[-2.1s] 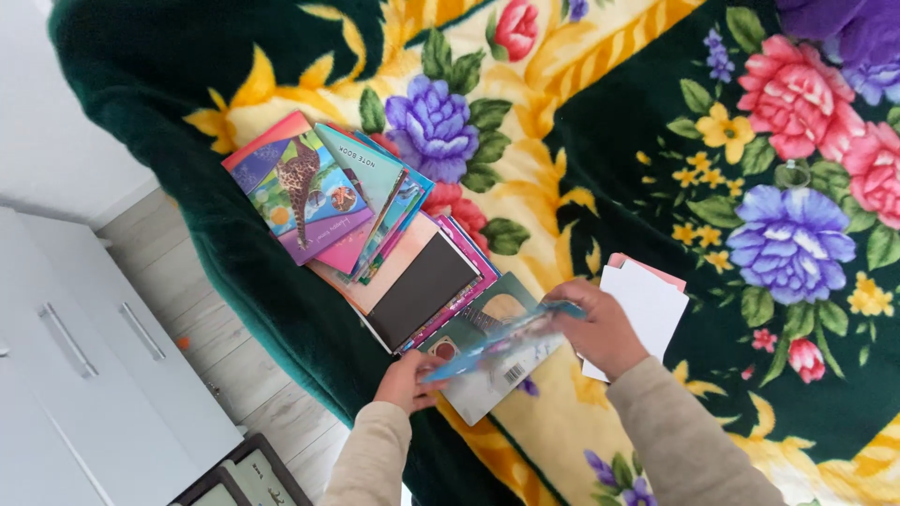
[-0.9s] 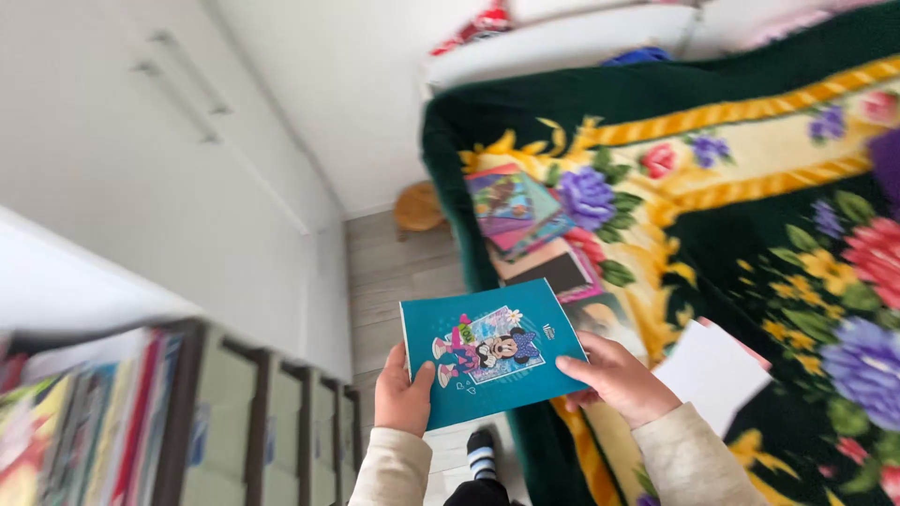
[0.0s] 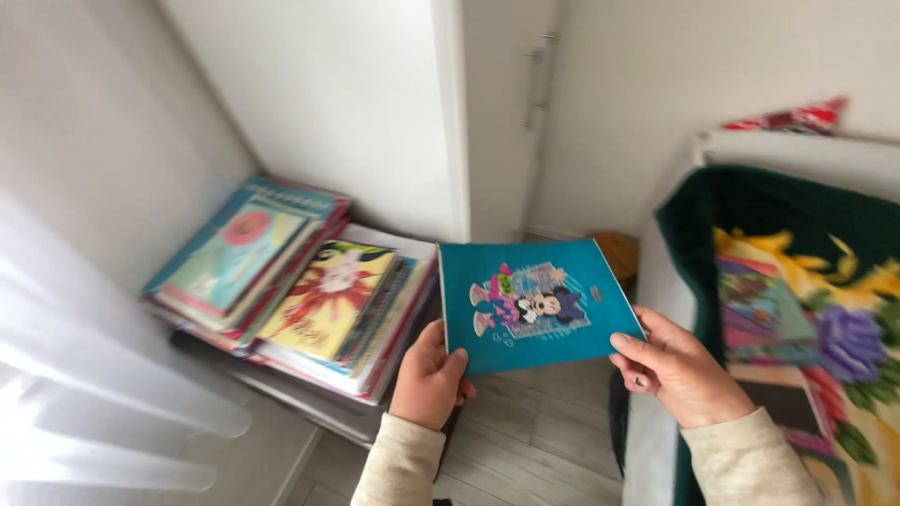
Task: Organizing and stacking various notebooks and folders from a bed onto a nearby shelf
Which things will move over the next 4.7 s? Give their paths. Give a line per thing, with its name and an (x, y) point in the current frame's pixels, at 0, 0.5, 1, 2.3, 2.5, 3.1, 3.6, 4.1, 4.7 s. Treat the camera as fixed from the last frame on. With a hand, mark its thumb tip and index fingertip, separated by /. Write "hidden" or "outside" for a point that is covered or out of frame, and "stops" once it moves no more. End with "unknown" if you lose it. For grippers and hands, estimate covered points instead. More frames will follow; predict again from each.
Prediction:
teal Minnie Mouse notebook: (534, 305) (345, 244) (263, 242) (281, 270) (272, 268) (247, 241) stops
left hand: (465, 348)/(472, 331) (256, 316)/(256, 290) (187, 312)/(150, 294) (243, 309)/(238, 297) (245, 299)/(240, 286) (400, 293)/(403, 278) (578, 385)/(581, 364) outside/(750, 490) outside/(730, 491)
right hand: (616, 340)/(605, 321) (387, 227)/(384, 226) (277, 198)/(278, 195) (271, 256)/(280, 241) (273, 248)/(281, 239) (464, 262)/(462, 259) (710, 384)/(698, 378) outside outside

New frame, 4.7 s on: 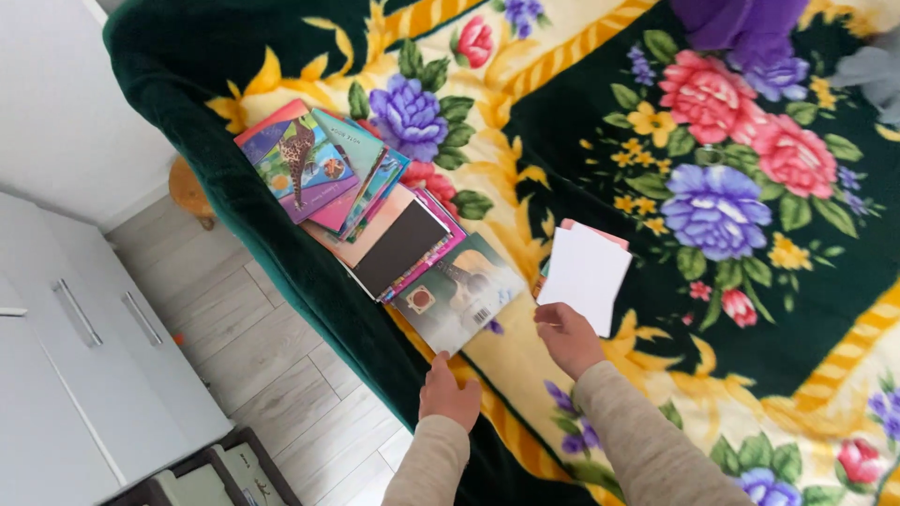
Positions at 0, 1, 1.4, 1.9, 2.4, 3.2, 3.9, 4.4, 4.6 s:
guitar cover notebook: (458, 295) (469, 310) (471, 315) (456, 354) outside outside hidden outside outside
left hand: (471, 378)/(442, 354) (438, 355)/(442, 354) (421, 343)/(419, 330) (395, 408)/(394, 377) outside outside unknown
right hand: (542, 327)/(537, 317) (527, 307)/(532, 311) (536, 317)/(535, 326) (541, 329)/(536, 312) (526, 467)/(506, 401) outside unknown

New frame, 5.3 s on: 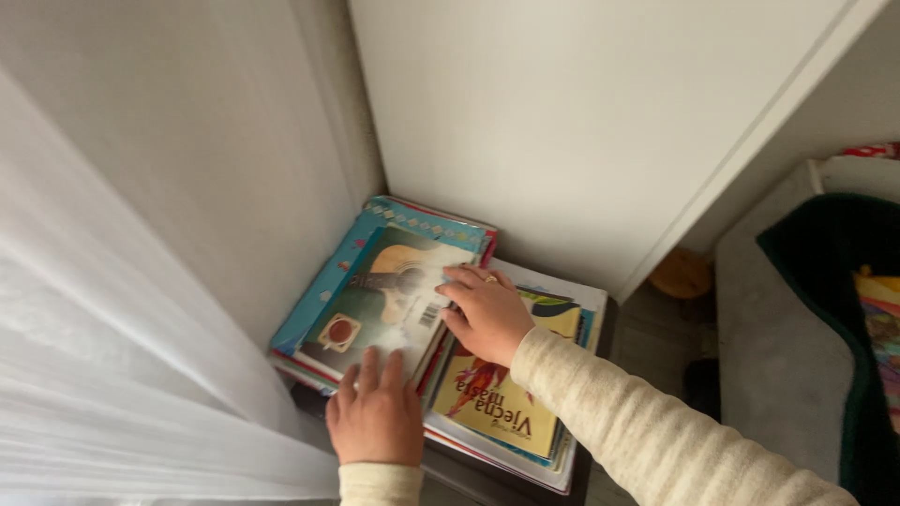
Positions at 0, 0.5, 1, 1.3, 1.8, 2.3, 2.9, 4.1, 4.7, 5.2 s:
black notebook with white edges: outside outside outside outside outside outside outside (867, 475) outside outside
left hand: (409, 388)/(396, 353) (500, 372)/(490, 340) (767, 495)/(770, 457) outside outside outside outside/(853, 476) (798, 495)/(769, 486) outside outside
right hand: (445, 311)/(438, 292) (625, 360)/(609, 340) outside outside outside outside outside outside outside outside

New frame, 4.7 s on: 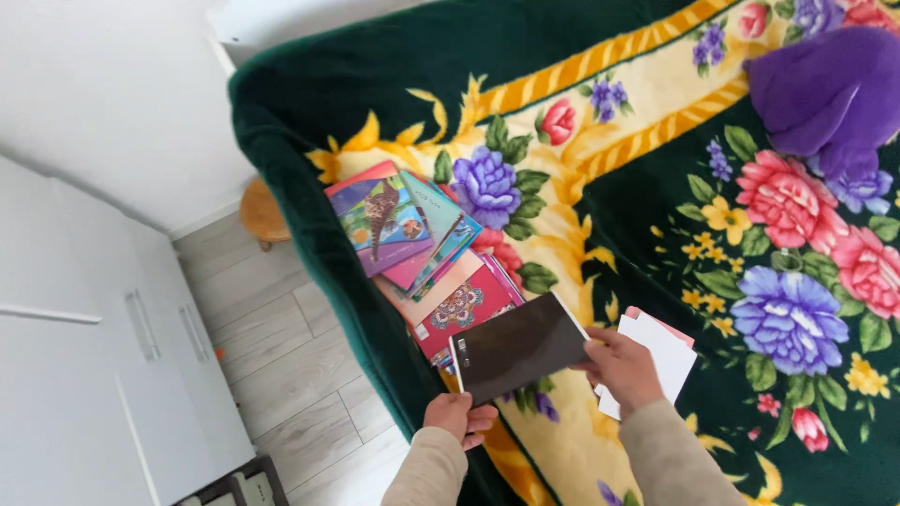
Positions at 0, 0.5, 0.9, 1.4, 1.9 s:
black notebook with white edges: (520, 349) (556, 421) outside outside outside
left hand: (465, 392)/(471, 399) (488, 463)/(466, 429) outside outside unknown
right hand: (589, 343)/(585, 333) (658, 416)/(646, 394) outside outside outside

